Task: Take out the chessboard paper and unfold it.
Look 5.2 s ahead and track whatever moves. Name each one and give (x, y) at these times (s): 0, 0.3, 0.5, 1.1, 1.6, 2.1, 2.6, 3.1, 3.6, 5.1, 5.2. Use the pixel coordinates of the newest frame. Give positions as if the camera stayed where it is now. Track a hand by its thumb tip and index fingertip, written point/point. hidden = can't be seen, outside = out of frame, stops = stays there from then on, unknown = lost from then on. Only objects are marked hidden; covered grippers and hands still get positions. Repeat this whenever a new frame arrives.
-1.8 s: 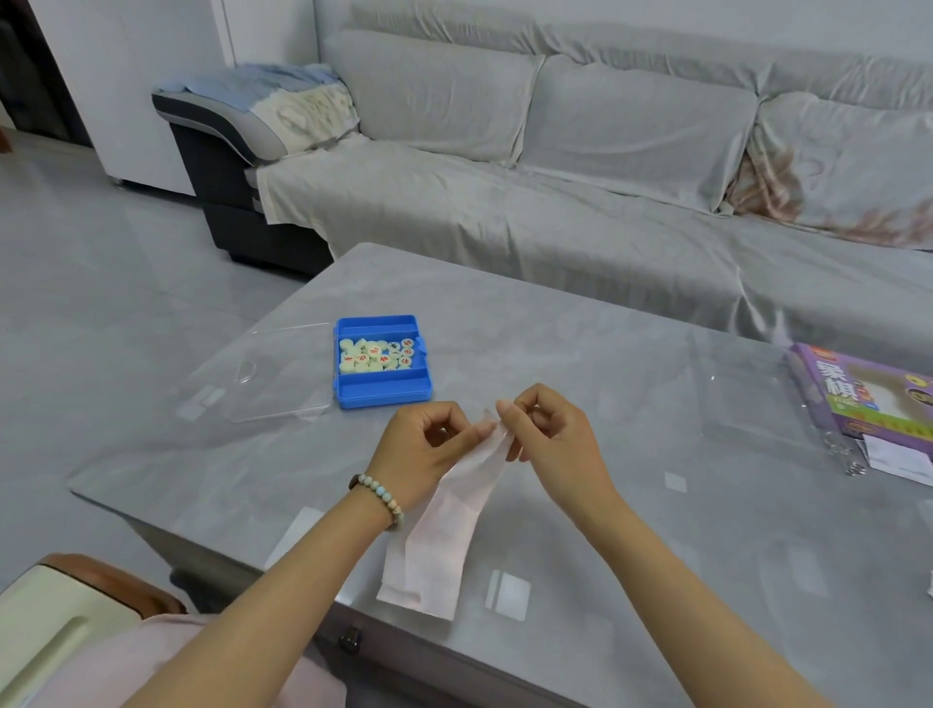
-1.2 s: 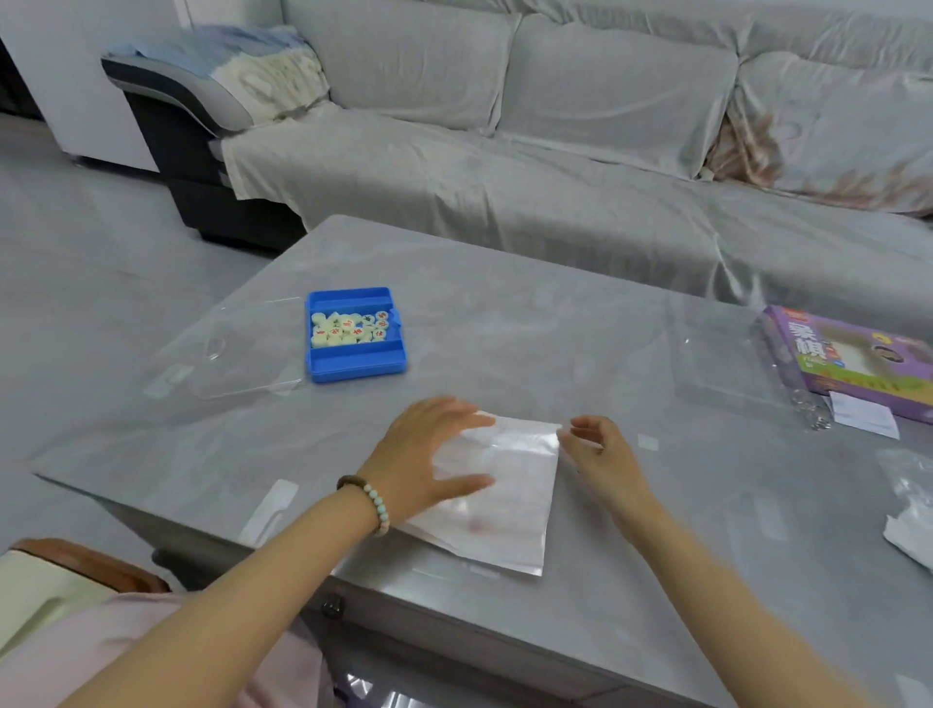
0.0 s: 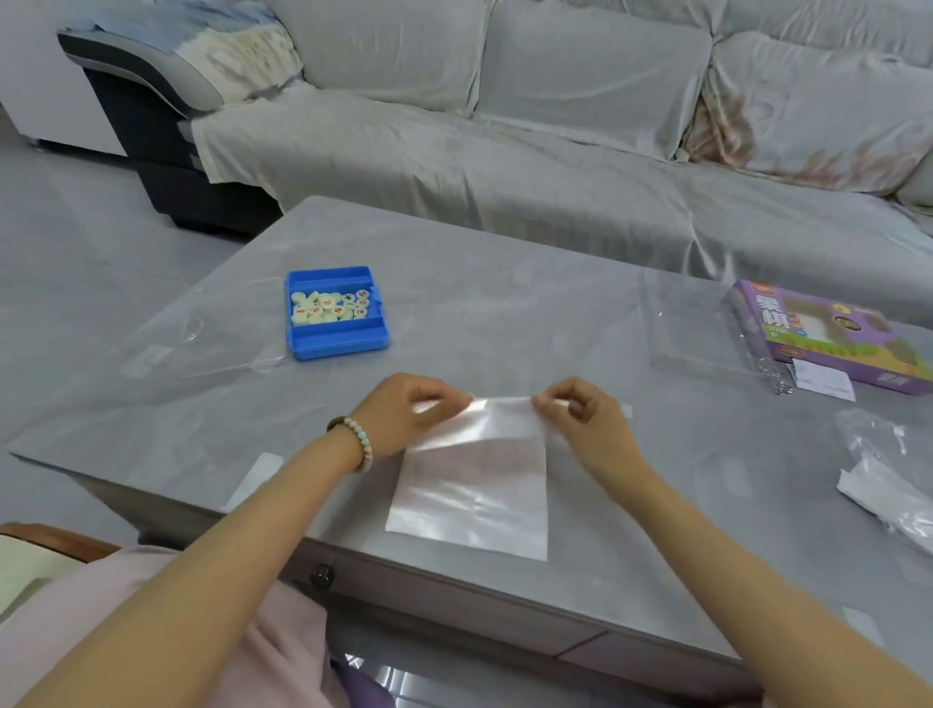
chessboard paper with red grid: (474, 474) (515, 459) (512, 471) (499, 431) (499, 438) (503, 432) (514, 432) (525, 433) (553, 397) (509, 379) (509, 379)
left hand: (468, 402)/(470, 404) (456, 373)/(448, 344) (476, 423)/(466, 362) (441, 409)/(434, 370) (426, 433)/(426, 414) (415, 475)/(419, 474) (434, 464)/(452, 464) (454, 454)/(460, 421) (503, 449)/(490, 404) (409, 350)/(383, 313) (358, 339)/(337, 303)
right hand: (534, 400)/(542, 409) (567, 316)/(565, 325) (584, 314)/(585, 318) (431, 552)/(433, 479) (430, 541)/(440, 499) (446, 517)/(469, 517) (465, 555)/(468, 493) (535, 458)/(513, 466) (643, 448)/(621, 454) (482, 384)/(487, 347) (434, 360)/(439, 324)

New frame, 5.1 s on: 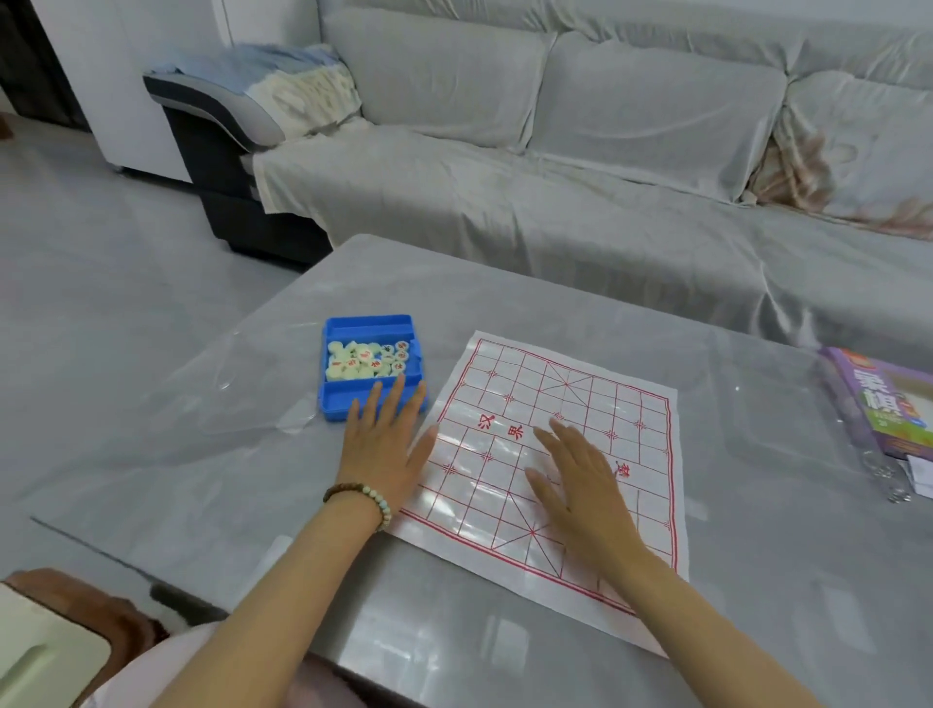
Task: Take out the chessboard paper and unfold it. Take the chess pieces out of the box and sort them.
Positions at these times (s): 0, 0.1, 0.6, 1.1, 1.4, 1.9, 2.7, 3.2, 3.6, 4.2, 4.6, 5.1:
handful of round chess pieces: hidden hidden hidden hidden (359, 352) (358, 356) (319, 468) (346, 463) stops
left hand: (443, 421)/(417, 374) (389, 403)/(369, 360) (295, 383)/(296, 356) (289, 372)/(295, 350) (290, 372)/(294, 350) (291, 372)/(294, 350) (264, 407)/(283, 396) (325, 459)/(342, 411) (337, 457)/(339, 412) (282, 418)/(281, 375) (277, 416)/(282, 375) (285, 407)/(287, 370)
right hand: (524, 467)/(531, 420) (471, 434)/(478, 391) (342, 351)/(368, 345) (328, 346)/(358, 351) (336, 343)/(358, 356) (334, 341)/(360, 364) (289, 452)/(330, 471) (386, 449)/(378, 418) (394, 494)/(397, 443) (352, 355)/(378, 345) (351, 350)/(385, 354) (321, 345)/(352, 344)

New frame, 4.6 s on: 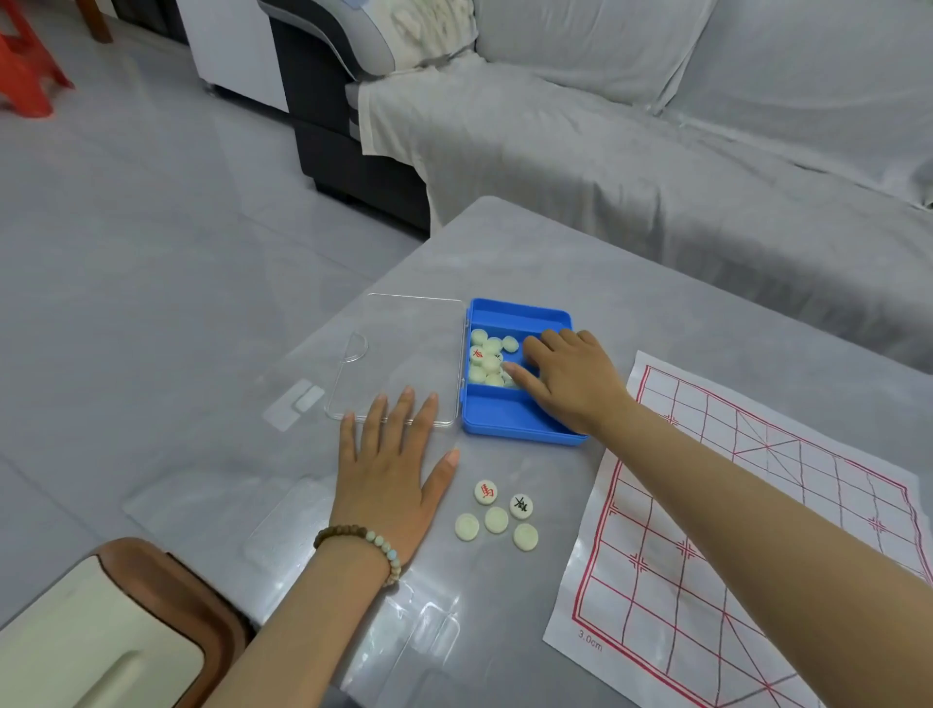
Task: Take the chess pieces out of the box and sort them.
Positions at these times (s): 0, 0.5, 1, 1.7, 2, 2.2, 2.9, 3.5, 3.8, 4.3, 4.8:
handful of round chess pieces: hidden hidden (492, 356) (504, 353) (400, 475) (423, 495) (444, 481) (461, 485) stops
left hand: (445, 458)/(429, 382) (458, 448)/(434, 375) (465, 431)/(434, 392) (392, 425)/(384, 375) (310, 431)/(325, 401) (324, 442)/(338, 413) (435, 542)/(442, 447) (433, 463)/(418, 399) (436, 434)/(426, 381) (437, 455)/(422, 382) (464, 451)/(425, 381)
right hand: (510, 360)/(537, 364) (467, 344)/(496, 344) (464, 343)/(493, 351) (480, 330)/(497, 366) (366, 455)/(392, 472) (389, 468)/(404, 461) (479, 558)/(468, 481) (498, 489)/(494, 419) (497, 367)/(508, 336) (517, 338)/(542, 340) (493, 347)/(513, 341)

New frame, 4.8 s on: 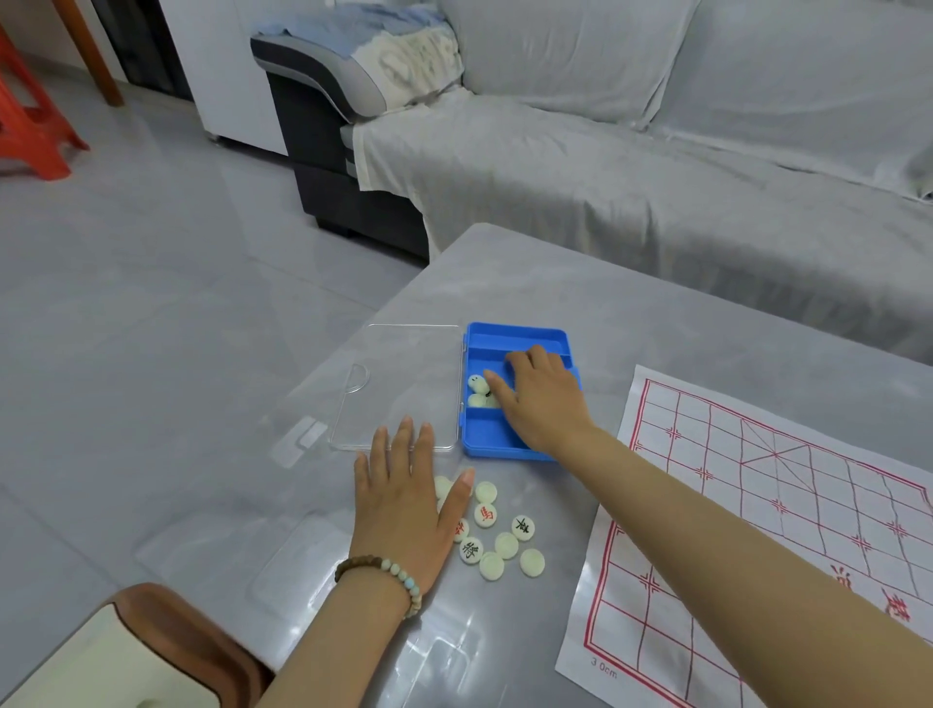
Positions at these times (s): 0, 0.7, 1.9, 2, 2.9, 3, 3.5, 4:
handful of round chess pieces: hidden (491, 391) (515, 334) (521, 362) (509, 500) (510, 495) (497, 500) hidden
left hand: (463, 480)/(425, 411) (437, 454)/(420, 407) (452, 425)/(439, 379) (449, 431)/(437, 385) (483, 500)/(470, 449) (484, 505)/(471, 450) (449, 456)/(438, 417) (495, 436)/(477, 391)
right hand: (491, 372)/(511, 363) (457, 373)/(483, 378) (494, 313)/(518, 346) (494, 340)/(524, 377) (510, 504)/(503, 447) (524, 509)/(516, 450) (508, 494)/(492, 455) (527, 377)/(548, 386)

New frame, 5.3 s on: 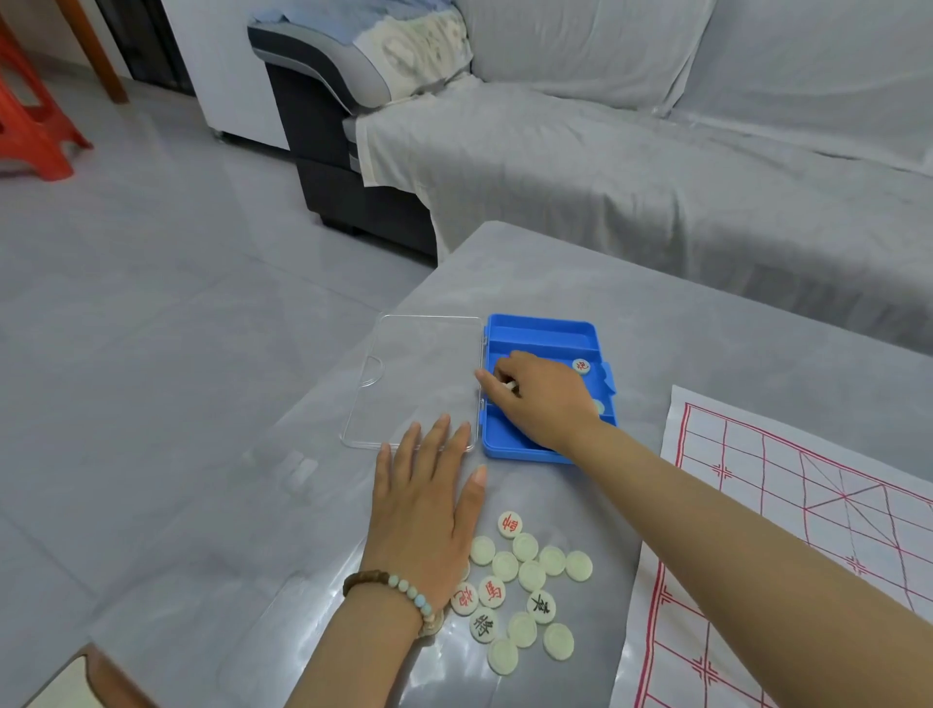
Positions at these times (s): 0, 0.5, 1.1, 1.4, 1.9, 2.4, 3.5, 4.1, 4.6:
handful of round chess pieces: (512, 387) (523, 380) (546, 509) (558, 508) hidden hidden hidden hidden hidden
left hand: (470, 477)/(464, 404) (478, 464)/(465, 406) (464, 482)/(469, 433) (474, 480)/(477, 445) (468, 511)/(468, 441) (482, 472)/(475, 419) (487, 480)/(475, 419) (492, 467)/(473, 418) (484, 473)/(477, 419)
right hand: (478, 366)/(508, 394) (493, 358)/(526, 394) (522, 485)/(534, 507) (580, 497)/(547, 466) (522, 584)/(507, 500) (553, 398)/(540, 376) (532, 363)/(497, 381) (546, 356)/(529, 371) (501, 394)/(506, 363)

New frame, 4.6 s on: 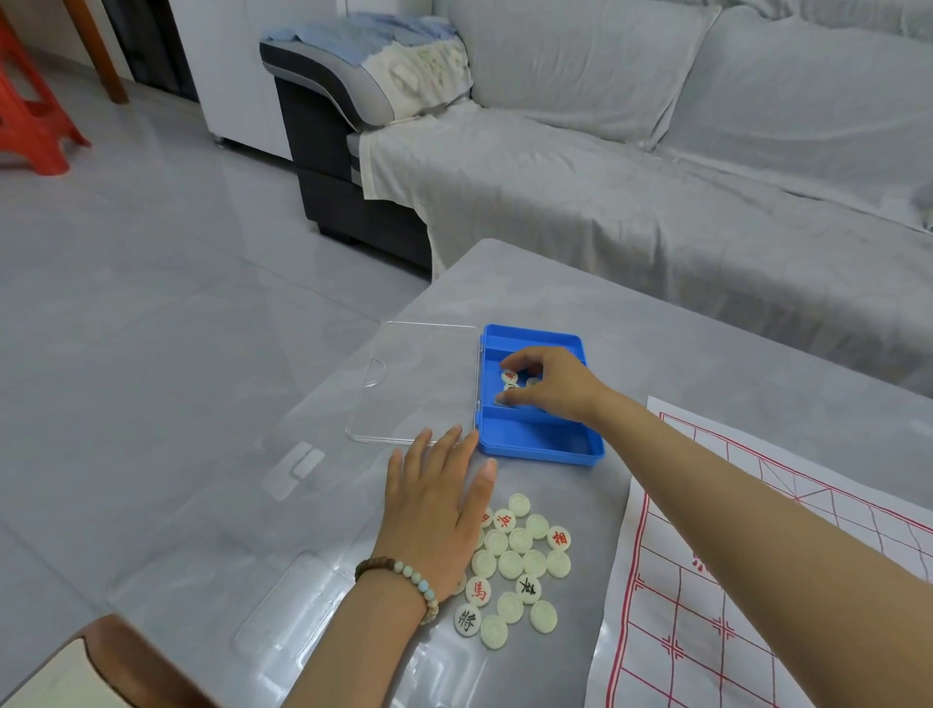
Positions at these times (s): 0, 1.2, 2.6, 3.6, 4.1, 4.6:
round chess piece with red character: (510, 380) (506, 386) (561, 514) stops
round chess piece with black character: hidden hidden (549, 395) (540, 381) (530, 465) (530, 484)
right hand: (494, 397)/(500, 370) (500, 384)/(500, 379) (555, 514)/(556, 494) (537, 379)/(540, 372) (530, 472)/(526, 451) (553, 380)/(540, 388)

